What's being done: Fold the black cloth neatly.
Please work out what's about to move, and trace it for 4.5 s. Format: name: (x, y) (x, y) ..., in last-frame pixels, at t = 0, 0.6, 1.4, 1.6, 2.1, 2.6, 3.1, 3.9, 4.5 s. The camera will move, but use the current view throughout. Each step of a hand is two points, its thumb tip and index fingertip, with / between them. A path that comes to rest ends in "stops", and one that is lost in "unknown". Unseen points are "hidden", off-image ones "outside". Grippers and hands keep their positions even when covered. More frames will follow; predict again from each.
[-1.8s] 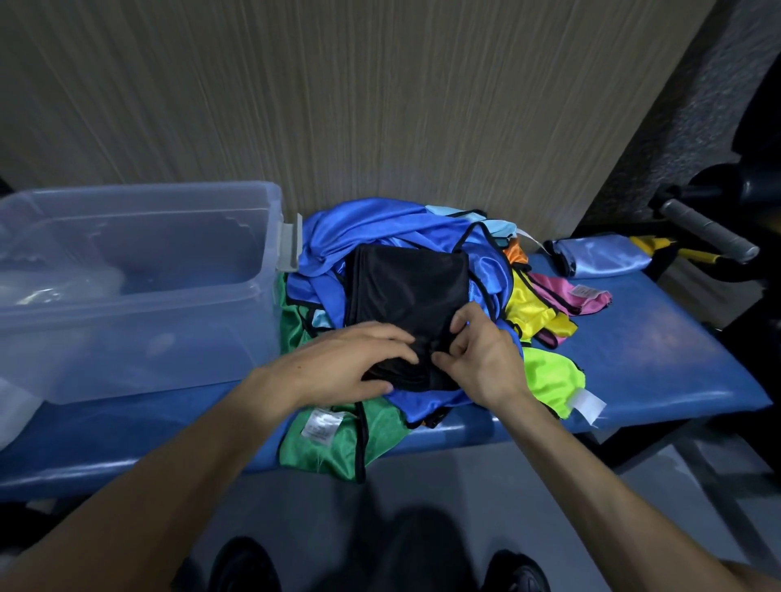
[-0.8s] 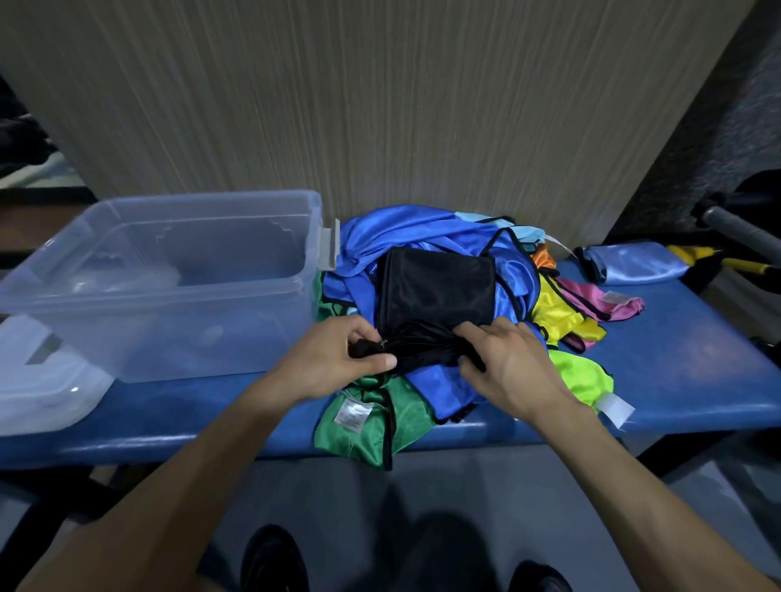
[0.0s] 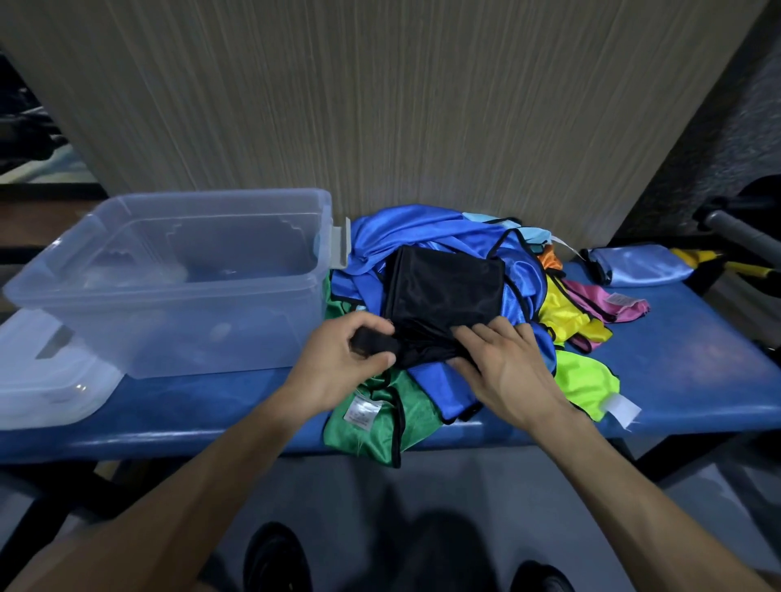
black cloth: (442, 304) (438, 290) (443, 309) (440, 315) (438, 318) (439, 318) (441, 312) (456, 360) (454, 349)
left hand: (390, 360)/(390, 334) (409, 322)/(399, 312) (354, 389)/(406, 377) (353, 387)/(409, 378) (404, 353)/(413, 344) (409, 347)/(401, 345) (407, 346)/(405, 347) (419, 352)/(375, 370) (420, 317)/(394, 353)
right hand: (454, 358)/(460, 343) (450, 326)/(456, 315) (450, 377)/(414, 341) (454, 378)/(413, 348) (463, 383)/(422, 349) (458, 392)/(441, 353) (471, 339)/(462, 324) (491, 348)/(486, 346) (497, 323)/(512, 332)

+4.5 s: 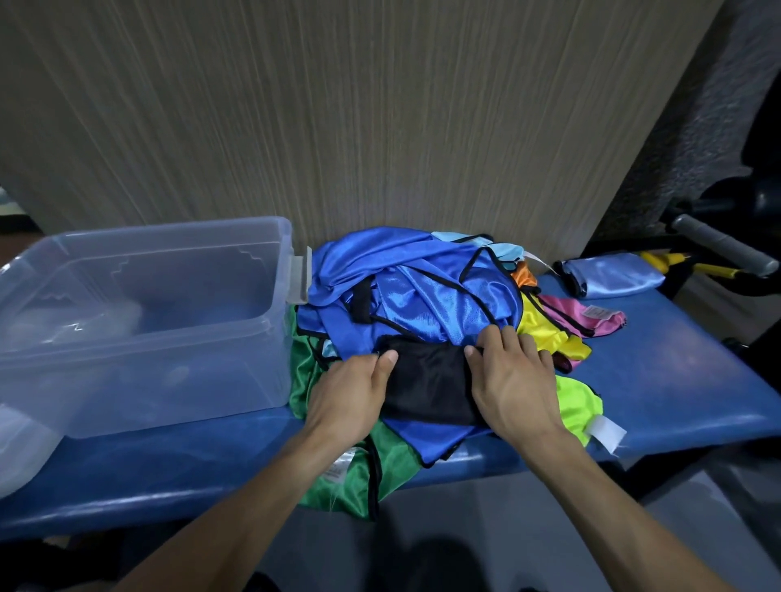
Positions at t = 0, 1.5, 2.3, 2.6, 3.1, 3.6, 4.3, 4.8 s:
black cloth: (430, 381) (435, 374) (521, 369) (570, 313) (631, 257) (628, 251) (626, 243) (610, 259)
left hand: (391, 349)/(366, 390) (396, 340)/(395, 346) (507, 340)/(511, 339) (564, 273)/(555, 294) (611, 238)/(614, 247) (603, 261)/(618, 250) (600, 271)/(602, 260) (527, 245)/(526, 247)
right hand: (473, 349)/(489, 357) (473, 322)/(479, 335) (532, 303)/(540, 302) (609, 269)/(598, 276) (622, 272)/(678, 258) (602, 259)/(634, 246) (610, 270)/(613, 241) (585, 244)/(588, 229)

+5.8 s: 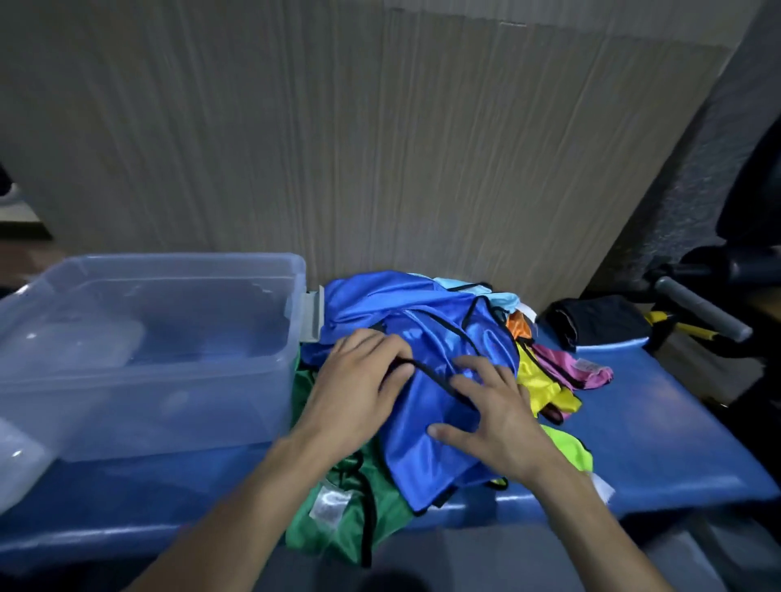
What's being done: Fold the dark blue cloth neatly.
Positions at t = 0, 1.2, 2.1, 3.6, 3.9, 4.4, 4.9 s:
dark blue cloth: (417, 378) (498, 399) (455, 388) (466, 401) (465, 393) (464, 411) (463, 386)
left hand: (410, 366)/(405, 364) (364, 423)/(384, 382) (378, 428)/(408, 365) (357, 345)/(349, 334) (319, 344)/(317, 338) (369, 355)/(364, 369) unknown
right hand: (429, 430)/(441, 398) (676, 315)/(684, 356) (425, 490)/(433, 459) (456, 357)/(468, 359) (448, 324)/(442, 322) (446, 335)/(433, 334) unknown

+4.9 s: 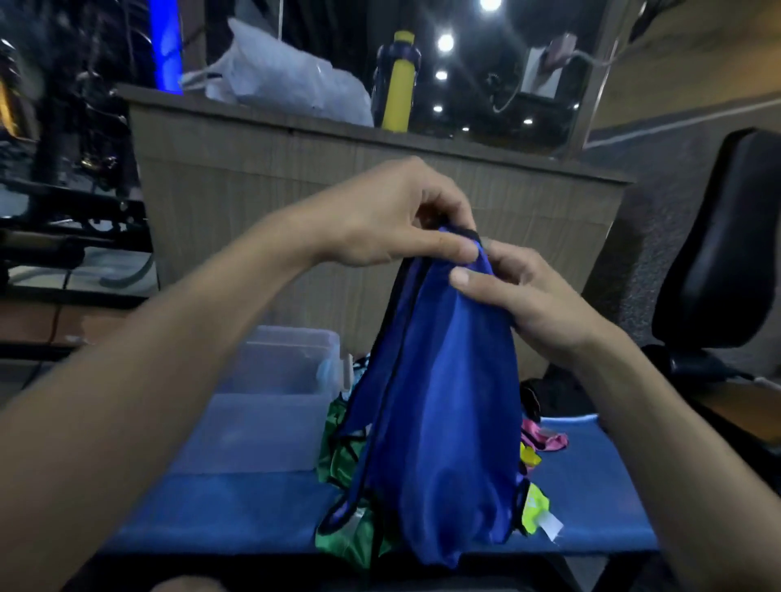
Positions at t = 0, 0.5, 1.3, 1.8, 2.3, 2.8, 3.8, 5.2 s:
dark blue cloth: (445, 403) (458, 440) (410, 471) (414, 473) (417, 473) (412, 483) (413, 483) (411, 422)
left hand: (473, 249)/(468, 250) (443, 210)/(437, 239) (425, 296)/(422, 303) (415, 322)/(411, 329) (438, 357)/(437, 376) (405, 356)/(402, 367) (415, 361)/(406, 375) (290, 361)/(287, 359)
right hand: (448, 275)/(439, 276) (457, 218)/(456, 236) (459, 322)/(456, 325) (445, 282)/(451, 289) (443, 270)/(451, 277) (459, 329)/(465, 327) (449, 316)/(455, 324) (541, 295)/(543, 296)

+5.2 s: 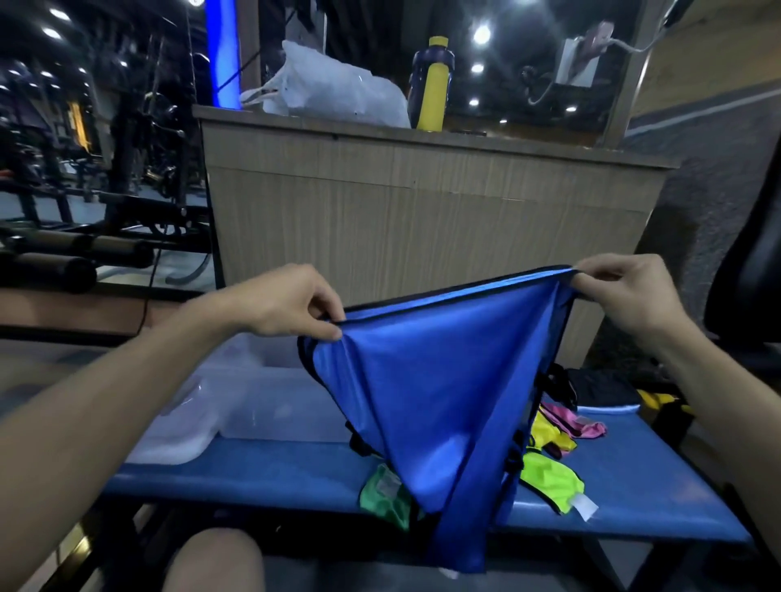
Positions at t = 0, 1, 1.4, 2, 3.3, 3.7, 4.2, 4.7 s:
dark blue cloth: (445, 391) (444, 407) (430, 411) (460, 429) (440, 472) (434, 462) (453, 455) (489, 435)
left hand: (341, 335)/(338, 333) (322, 252)/(320, 254) (324, 274)/(322, 272) (336, 312)/(340, 295) (450, 358)/(447, 348) (439, 338)/(442, 333) (409, 321)/(424, 320) (450, 412)/(445, 379)
right hand: (569, 279)/(570, 279) (600, 299)/(604, 310) (591, 327)/(565, 332) (594, 315)/(579, 305) (457, 345)/(459, 341) (447, 338)/(446, 333) (496, 332)/(488, 320) (511, 303)/(505, 292)

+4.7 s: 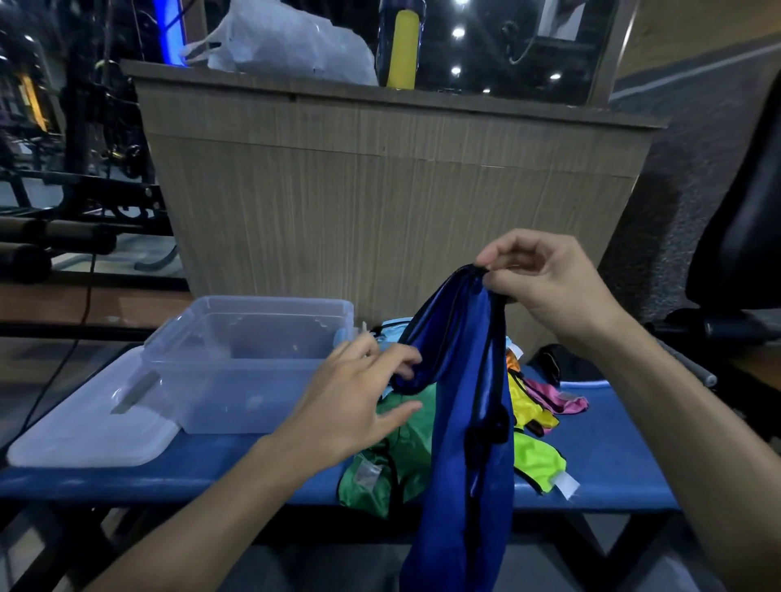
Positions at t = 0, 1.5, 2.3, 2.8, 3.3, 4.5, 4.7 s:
dark blue cloth: (464, 427) (442, 423) (593, 354) (521, 408) (500, 413) (512, 412) (499, 401)
left hand: (422, 403)/(417, 366) (449, 280)/(445, 282) (482, 315)/(493, 315) (369, 396)/(378, 385) (473, 417)/(473, 406) (646, 396)/(639, 403) (646, 379)/(638, 393)
right hand: (488, 280)/(480, 268) (537, 341)/(529, 325) (537, 262)/(530, 270) (407, 341)/(393, 335) (543, 371)/(535, 362) (643, 404)/(652, 408) (654, 408)/(662, 416)

